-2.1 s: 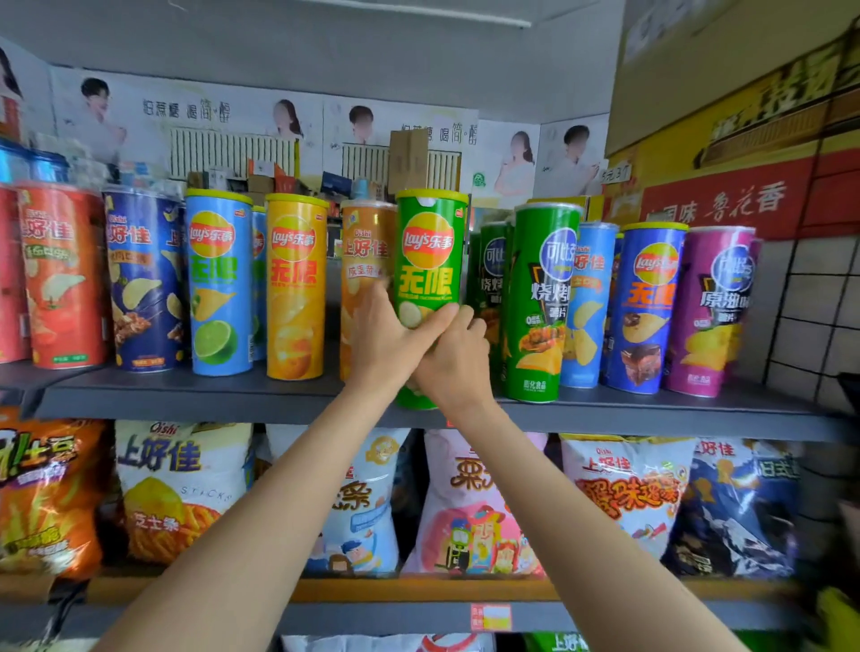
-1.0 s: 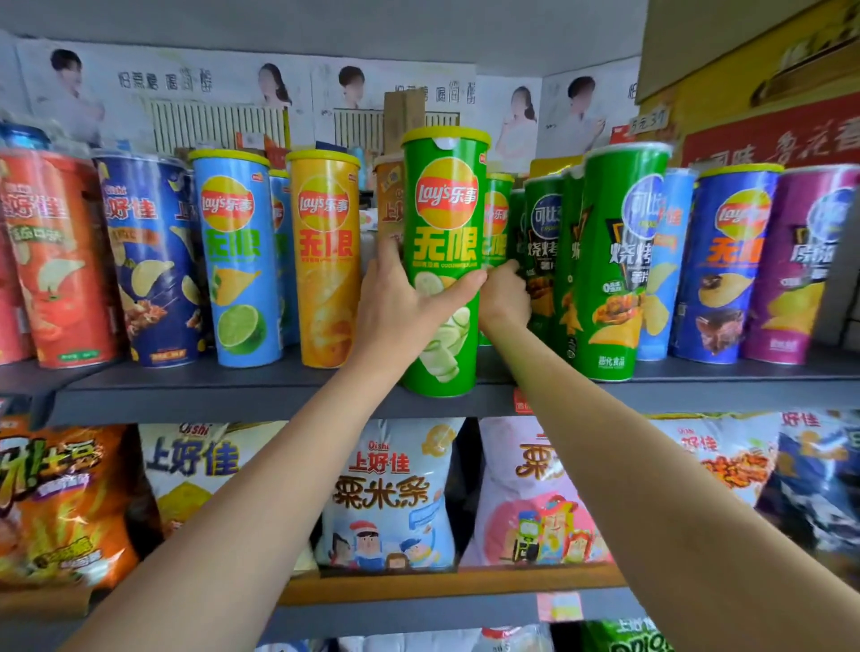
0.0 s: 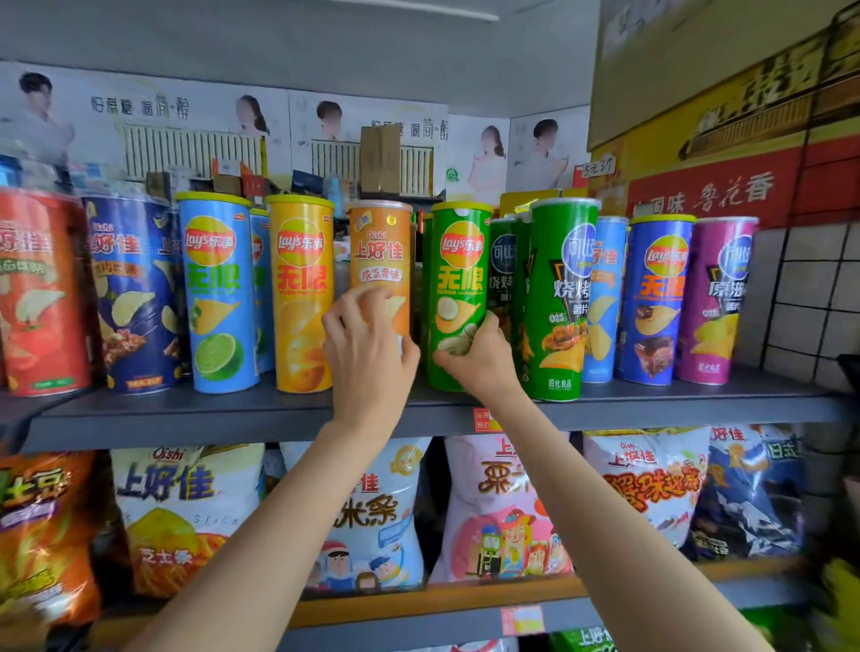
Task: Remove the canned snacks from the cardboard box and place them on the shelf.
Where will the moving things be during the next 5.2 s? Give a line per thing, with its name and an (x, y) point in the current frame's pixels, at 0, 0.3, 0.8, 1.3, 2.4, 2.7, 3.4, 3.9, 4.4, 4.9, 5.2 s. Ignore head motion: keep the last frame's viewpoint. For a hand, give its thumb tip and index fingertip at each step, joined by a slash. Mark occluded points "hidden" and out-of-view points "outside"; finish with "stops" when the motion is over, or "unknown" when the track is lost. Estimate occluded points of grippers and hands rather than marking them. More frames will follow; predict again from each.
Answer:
green Copico barbecue chip can: (559, 300) (559, 300) (561, 302) (557, 297) (556, 297) (539, 297) (531, 298) (533, 296) (529, 297) (569, 294) (556, 294)
light blue Oishi chip can: (605, 301) (605, 301) (605, 301) (605, 301) (605, 301) (605, 301) (605, 301) (605, 301) (605, 301) (594, 298) (585, 299)
left hand: (400, 341)/(383, 302) (392, 359)/(382, 306) (531, 351)/(509, 301) (569, 377)/(530, 319) (548, 378)/(518, 328) (530, 380)/(498, 328) (506, 376)/(494, 332) (502, 378)/(498, 333) (468, 351)/(451, 308) (543, 339)/(552, 293) (529, 347)/(514, 310)
right hand: (432, 352)/(476, 315) (435, 354)/(488, 305) (533, 331)/(574, 303) (536, 334)/(557, 310) (528, 354)/(556, 324) (515, 354)/(539, 331) (505, 344)/(533, 326) (506, 349)/(535, 335) (501, 365)/(533, 342) (567, 329)/(617, 290) (555, 342)/(594, 311)

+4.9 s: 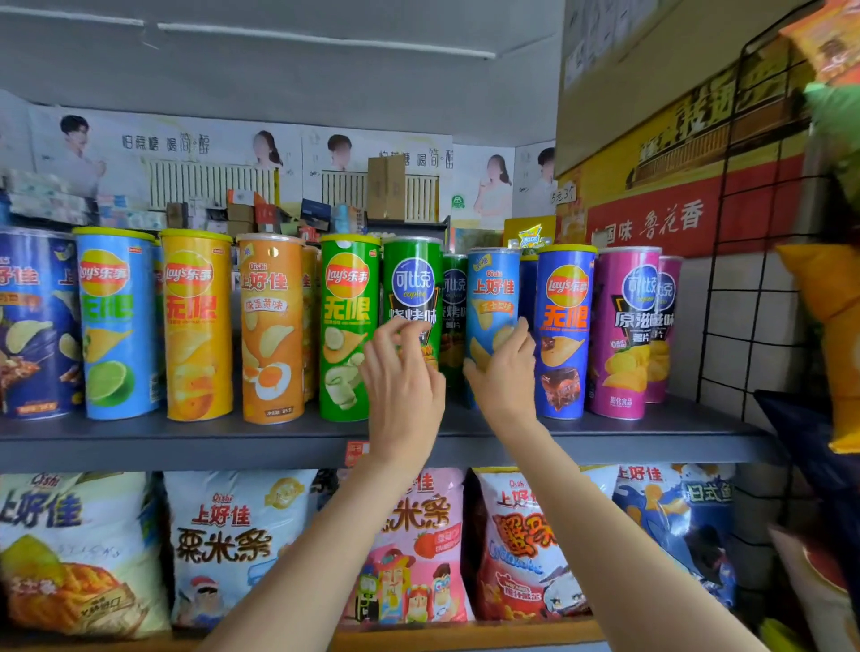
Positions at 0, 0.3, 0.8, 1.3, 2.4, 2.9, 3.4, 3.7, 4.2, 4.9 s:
green Copico barbecue chip can: (411, 327) (425, 326) (429, 326) (421, 324) stops
light blue Oishi chip can: (492, 328) (482, 328) (468, 329) (456, 334) (445, 332) (478, 333) (486, 331) (488, 331) stops
light blue Oishi chip can: hidden hidden (517, 309) (517, 309) (497, 327) (450, 323) stops
left hand: (422, 371)/(424, 324) (420, 377)/(404, 340) (434, 370)/(407, 342) (490, 351)/(442, 327) (481, 351)/(421, 330) (506, 342)/(452, 330) (504, 372)/(476, 370) (445, 363)/(428, 335) (413, 373)/(380, 345) (433, 388)/(390, 326)
right hand: (470, 359)/(521, 320) (459, 373)/(505, 341) (444, 376)/(498, 337) (485, 390)/(481, 356) (463, 361)/(502, 346) (531, 367)/(514, 352) (479, 396)/(505, 353) (477, 394)/(511, 347) (426, 362)/(439, 334) (474, 354)/(510, 326)

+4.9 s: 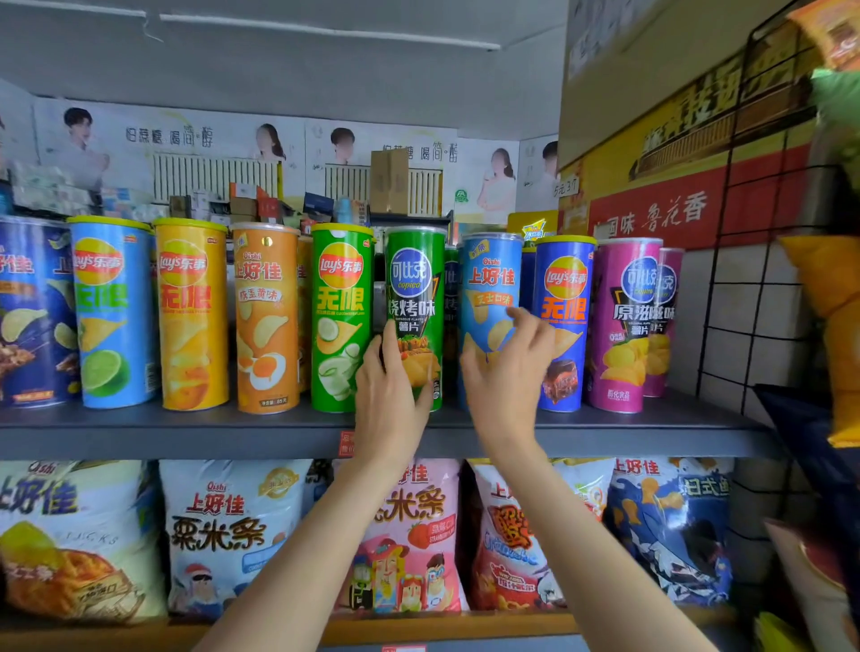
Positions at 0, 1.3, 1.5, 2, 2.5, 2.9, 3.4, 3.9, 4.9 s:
green Copico barbecue chip can: (414, 319) (379, 318) (336, 320) (336, 320) (341, 319) (346, 318) (347, 318) (348, 319) (403, 316)
green Copico barbecue chip can: hidden (426, 311) (415, 314) (408, 316) (404, 313) (406, 313) (409, 311) (408, 311) hidden
left hand: (428, 379)/(385, 317) (411, 352)/(337, 279) (376, 362)/(303, 283) (375, 364)/(302, 289) (380, 364)/(303, 290) (383, 364)/(308, 294) (386, 362)/(309, 293) (384, 363)/(308, 294) (432, 346)/(370, 299)
right hand: (469, 345)/(506, 317) (435, 332)/(449, 304) (392, 337)/(442, 313) (380, 346)/(428, 331) (379, 347)/(410, 339) (385, 340)/(408, 343) (385, 351)/(421, 334) (387, 357)/(424, 338) (486, 363)/(529, 335)

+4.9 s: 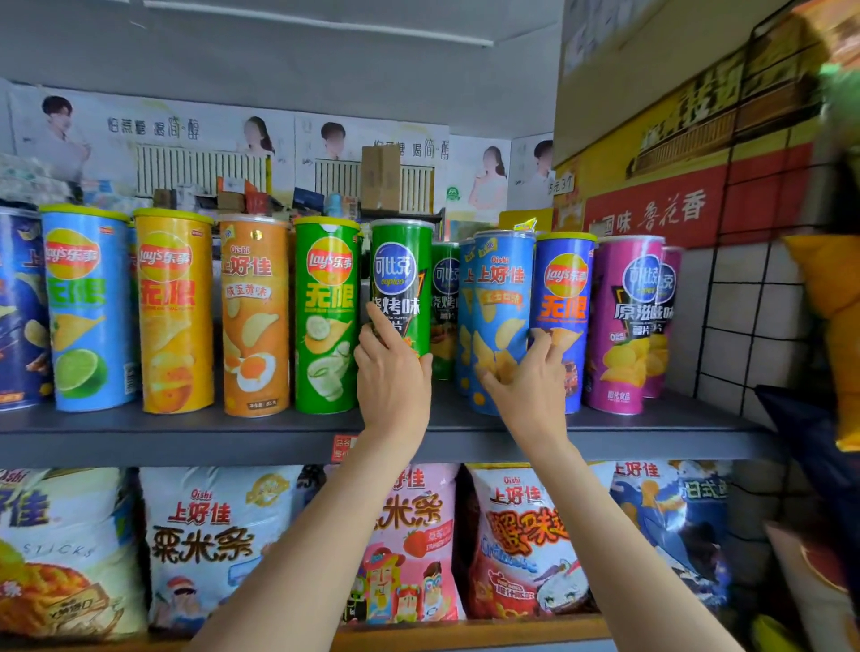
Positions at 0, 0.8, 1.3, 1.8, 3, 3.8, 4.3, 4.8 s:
light blue Oishi chip can: (501, 323) (458, 322) (453, 325) (450, 322) (472, 322) (468, 321) (466, 321) (479, 320)
light blue Oishi chip can: (466, 319) (466, 319) (491, 312) (478, 305) hidden hidden hidden hidden
left hand: (429, 346)/(365, 297) (486, 350)/(422, 316) (482, 357)/(419, 317) (479, 353)/(413, 317) (414, 375)/(374, 329) (426, 379)/(365, 333) (422, 379)/(359, 332) (476, 371)/(443, 324)
right hand: (484, 364)/(529, 335) (491, 382)/(480, 361) (469, 341)/(500, 313) (475, 352)/(482, 343) (457, 391)/(488, 356) (443, 393)/(482, 366) (440, 394)/(478, 368) (554, 344)/(600, 314)

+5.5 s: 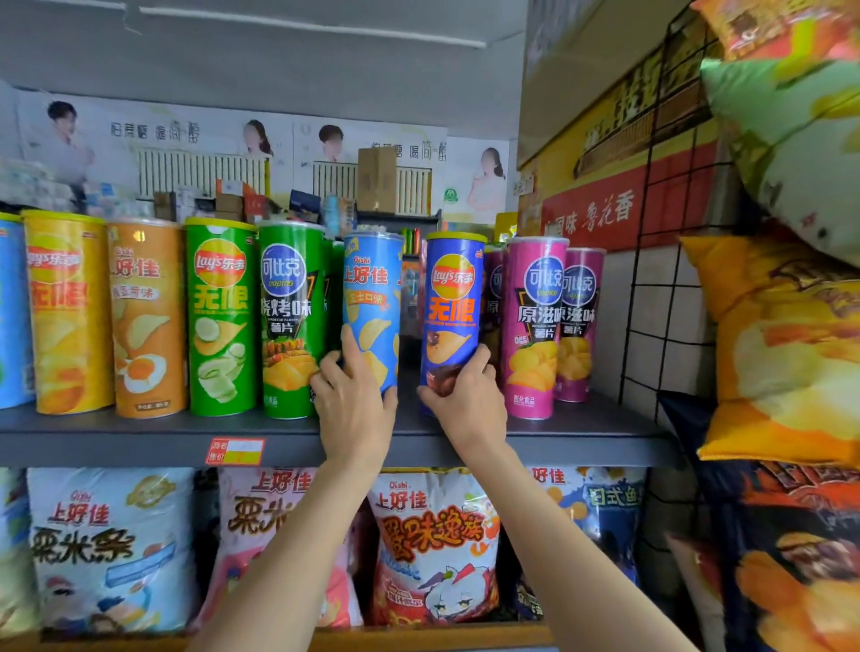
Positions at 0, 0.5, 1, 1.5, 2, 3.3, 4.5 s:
dark blue Lay's chip can: (451, 323) (439, 325) (416, 326) (412, 324) (445, 323) stops
left hand: (392, 402)/(345, 339) (462, 351)/(404, 305) (438, 359)/(380, 308) (433, 362)/(376, 310) (464, 354)/(408, 304) (451, 362)/(434, 304) (509, 376)/(492, 334)
right hand: (419, 385)/(477, 344) (429, 397)/(457, 351) (442, 348)/(477, 329) (440, 347)/(462, 340) (438, 392)/(459, 350) (513, 344)/(570, 315) (504, 375)/(539, 358)

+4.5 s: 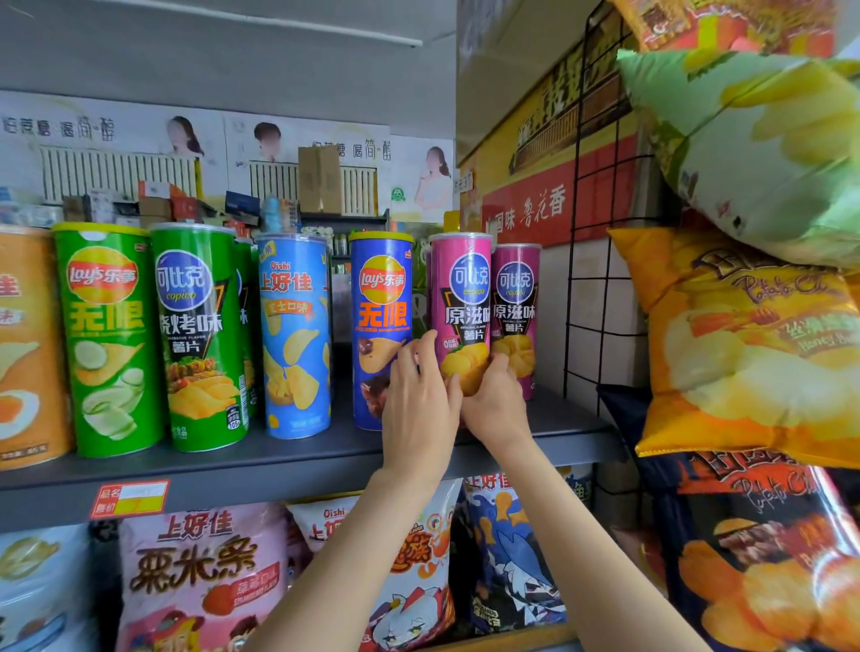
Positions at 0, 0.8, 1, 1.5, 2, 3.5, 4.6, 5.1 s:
pink Copico original chip can: (461, 323) (465, 324) (464, 324) (464, 324) (459, 325) (449, 329) (434, 330) (454, 326)
pink Copico original chip can: (515, 321) (533, 325) (535, 324) (527, 323) (520, 323) (543, 325) stops
left hand: (451, 381)/(431, 338) (477, 359)/(426, 335) (480, 363)/(433, 346) (480, 366)/(438, 349) (474, 371)/(432, 351) (468, 393)/(413, 349) (465, 381)/(403, 342) (480, 363)/(424, 338)
right hand: (446, 380)/(482, 358) (522, 385)/(554, 352) (525, 386)/(556, 350) (514, 380)/(544, 349) (510, 380)/(536, 354) (442, 346)/(463, 345) (469, 353)/(481, 344) (508, 356)/(563, 330)

